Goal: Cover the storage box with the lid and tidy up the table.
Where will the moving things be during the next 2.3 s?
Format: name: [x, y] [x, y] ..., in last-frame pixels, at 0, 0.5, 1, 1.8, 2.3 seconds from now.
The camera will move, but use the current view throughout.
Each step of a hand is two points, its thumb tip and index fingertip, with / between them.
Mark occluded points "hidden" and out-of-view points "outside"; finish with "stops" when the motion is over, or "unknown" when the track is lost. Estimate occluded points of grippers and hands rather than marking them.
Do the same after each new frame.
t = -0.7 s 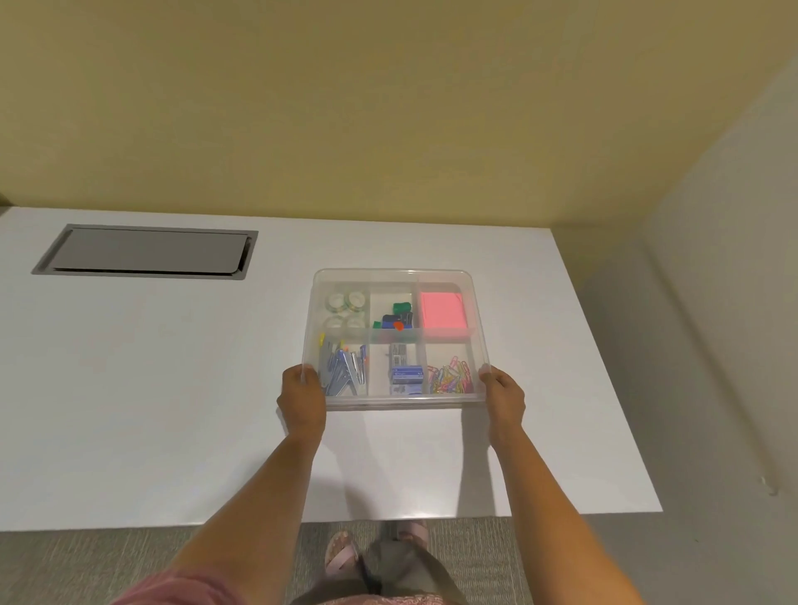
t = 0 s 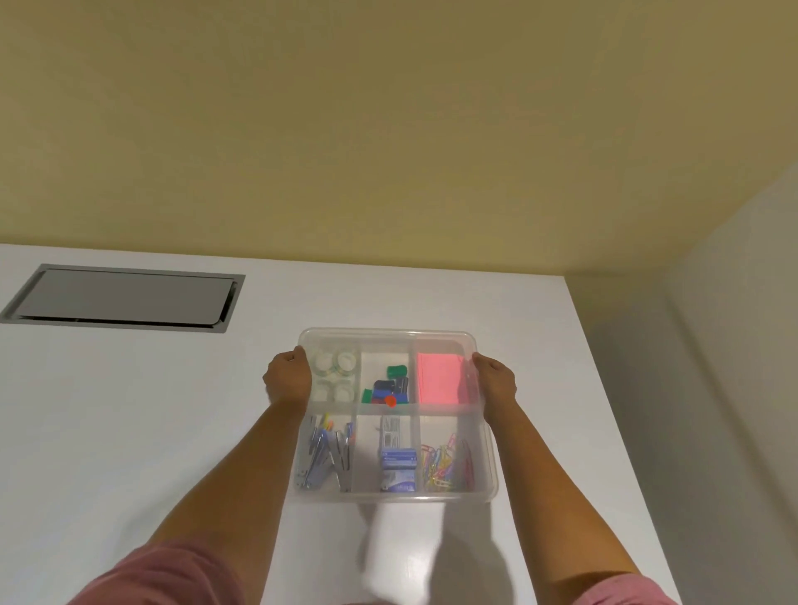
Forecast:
left hand: [294, 351]/[309, 369] [308, 323]/[310, 341] [304, 323]/[309, 340] [392, 392]/[356, 340] [393, 394]/[361, 342]
right hand: [477, 359]/[472, 368] [468, 328]/[467, 349] [469, 328]/[462, 344] [399, 382]/[419, 341] [399, 383]/[418, 342]

